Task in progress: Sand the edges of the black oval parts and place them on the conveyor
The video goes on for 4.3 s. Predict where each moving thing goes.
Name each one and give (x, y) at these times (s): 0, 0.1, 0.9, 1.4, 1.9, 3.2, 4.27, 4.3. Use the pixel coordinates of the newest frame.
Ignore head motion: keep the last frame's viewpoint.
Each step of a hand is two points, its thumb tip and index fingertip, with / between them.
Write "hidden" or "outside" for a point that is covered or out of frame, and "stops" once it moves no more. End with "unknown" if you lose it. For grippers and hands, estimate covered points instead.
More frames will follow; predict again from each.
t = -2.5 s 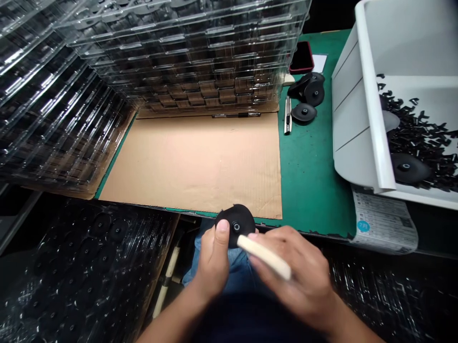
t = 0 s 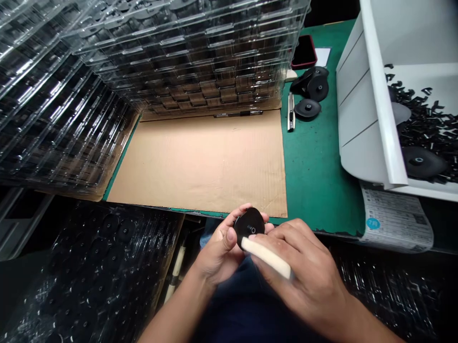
cream sanding pad: (266, 257) (266, 249) (257, 261) (262, 281) (294, 258) (293, 258) (309, 268) (309, 267)
black oval plastic part: (250, 229) (252, 229) (240, 254) (242, 250) (237, 251) (241, 259) (251, 268) (251, 267)
left hand: (239, 230)/(251, 207) (240, 230)/(252, 206) (248, 222)/(252, 263) (244, 221)/(255, 253) (239, 219)/(253, 257) (216, 237)/(247, 232) (226, 267)/(241, 225) (226, 265)/(242, 225)
right hand: (257, 252)/(248, 237) (257, 250)/(249, 232) (250, 266)/(242, 253) (263, 276)/(246, 267) (286, 256)/(270, 239) (279, 265)/(252, 258) (280, 262)/(268, 260) (280, 263)/(269, 261)

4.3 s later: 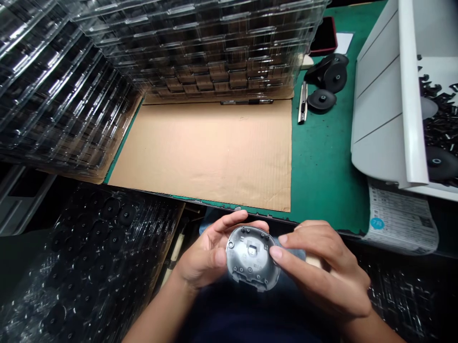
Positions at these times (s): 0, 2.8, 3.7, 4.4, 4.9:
cream sanding pad: (313, 261) hidden hidden hidden (346, 244)
black oval plastic part: hidden hidden hidden outside (251, 243)

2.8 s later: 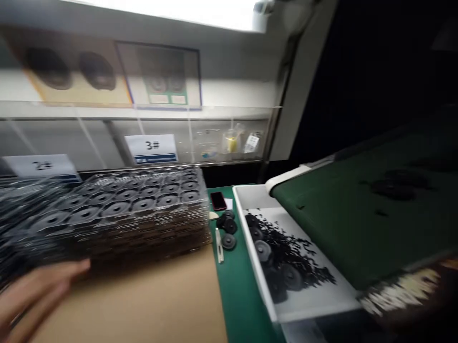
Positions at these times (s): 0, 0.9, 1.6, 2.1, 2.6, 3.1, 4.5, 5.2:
cream sanding pad: hidden (430, 193) (352, 317) outside outside outside outside outside
black oval plastic part: (392, 191) (389, 187) (322, 326) outside outside outside outside outside

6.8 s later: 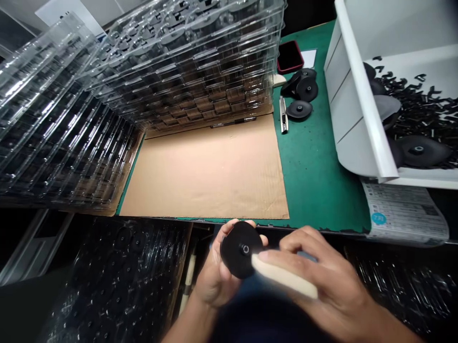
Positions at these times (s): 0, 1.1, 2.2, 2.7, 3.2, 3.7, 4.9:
cream sanding pad: (285, 276) (288, 255) (291, 272) (309, 262) (306, 268) (300, 269) hidden
black oval plastic part: (242, 250) (249, 252) (242, 267) (248, 265) (256, 274) (263, 276) hidden
left hand: (228, 272)/(235, 224) (233, 260)/(249, 225) (217, 263)/(248, 237) (222, 253)/(253, 239) (229, 261)/(246, 234) (255, 243)/(272, 245) unknown
right hand: (279, 269)/(259, 254) (278, 254)/(261, 235) (281, 278)/(248, 281) (280, 256)/(273, 253) (280, 259)/(271, 264) (278, 276)/(269, 277) unknown

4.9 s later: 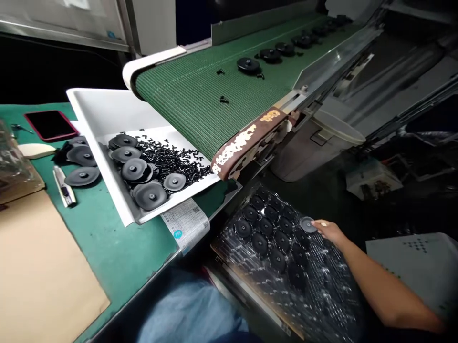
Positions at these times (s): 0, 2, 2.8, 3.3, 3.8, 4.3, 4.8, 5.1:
cream sanding pad: (323, 224) outside hidden outside hidden hidden outside outside
black oval plastic part: (248, 65) outside hidden hidden outside outside outside outside
right hand: (312, 219)/(312, 220) outside unknown

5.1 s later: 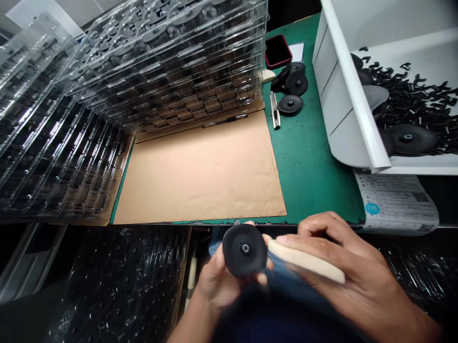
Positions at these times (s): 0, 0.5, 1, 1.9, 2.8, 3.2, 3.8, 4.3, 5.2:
cream sanding pad: (306, 261) (286, 244) (284, 263) (305, 255) (272, 246) (288, 241) (274, 296) (292, 302) (297, 271)
black oval plastic part: (245, 250) (257, 253) (248, 252) (246, 256) (252, 256) (249, 255) (247, 247) (242, 265) (246, 271)
left hand: (221, 253)/(251, 226) (208, 253)/(244, 216) (247, 287)/(240, 221) (228, 258)/(253, 226) (239, 260)/(253, 231) (236, 261)/(251, 229) (250, 268)/(237, 222) (222, 279)/(241, 234) (222, 270)/(257, 241)
right hand: (291, 259)/(277, 238) (282, 245)/(264, 235) (262, 269)/(253, 249) (291, 251)/(277, 232) (275, 243)/(251, 236) (280, 239)/(265, 224) (251, 306)/(247, 223) (281, 290)/(238, 287) (268, 274)/(267, 277)

